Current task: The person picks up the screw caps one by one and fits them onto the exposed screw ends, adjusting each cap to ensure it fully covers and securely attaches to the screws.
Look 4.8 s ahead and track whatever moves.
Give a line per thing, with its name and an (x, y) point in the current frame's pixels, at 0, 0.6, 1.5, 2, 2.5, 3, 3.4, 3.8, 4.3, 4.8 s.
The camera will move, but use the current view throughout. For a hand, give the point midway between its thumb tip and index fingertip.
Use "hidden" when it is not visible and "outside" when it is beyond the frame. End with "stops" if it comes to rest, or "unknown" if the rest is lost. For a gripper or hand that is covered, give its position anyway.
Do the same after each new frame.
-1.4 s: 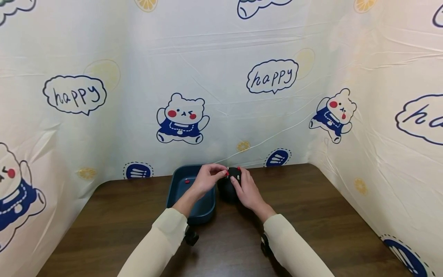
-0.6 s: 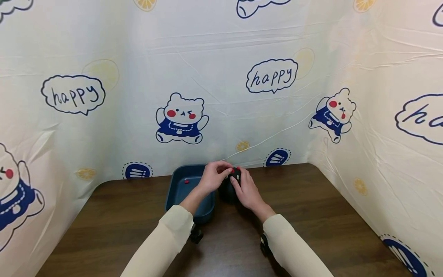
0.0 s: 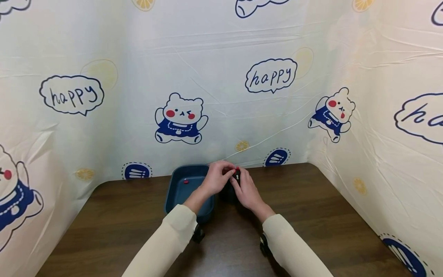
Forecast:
left hand: (229, 170) (231, 172) (232, 175) (233, 175) (228, 173) (222, 173) (216, 172) (209, 175) (202, 180) (200, 185)

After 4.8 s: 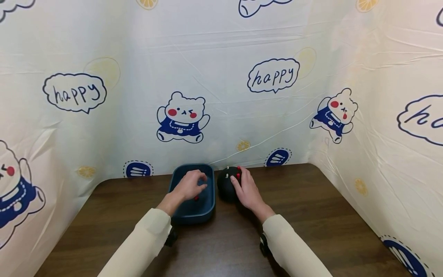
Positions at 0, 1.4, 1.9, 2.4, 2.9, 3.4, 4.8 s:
left hand: (201, 184) (192, 200) (189, 201) (188, 201) (191, 201) (190, 201) (193, 198)

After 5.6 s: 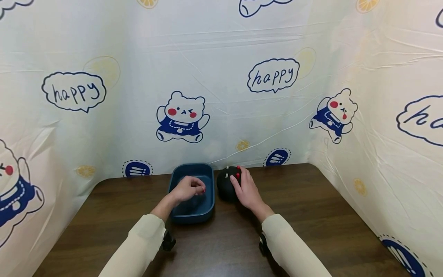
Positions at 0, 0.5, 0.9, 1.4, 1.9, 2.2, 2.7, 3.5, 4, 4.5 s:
red screw cap: (203, 192) (206, 183) (208, 176) (209, 170) (213, 168) (216, 166) (219, 164) (224, 163) stops
left hand: (197, 188) (200, 180) (201, 174) (203, 168) (208, 166) (211, 165) (214, 163) (218, 161) (221, 162) (221, 163)

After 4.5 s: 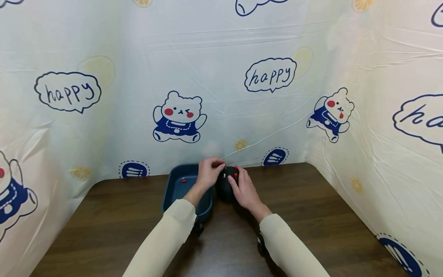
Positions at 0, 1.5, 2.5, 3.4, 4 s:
left hand: (219, 163) (218, 166) (202, 170) (189, 171) (183, 176)

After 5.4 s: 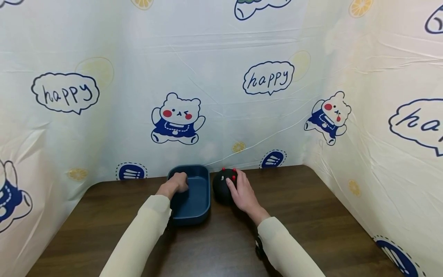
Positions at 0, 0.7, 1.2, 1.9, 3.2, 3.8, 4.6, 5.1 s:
red screw cap: hidden hidden hidden (203, 189) (208, 169) (211, 169) (216, 170) (219, 173)
left hand: (180, 186) (186, 187) (188, 188) (196, 187) (202, 170) (205, 169) (210, 170) (212, 171)

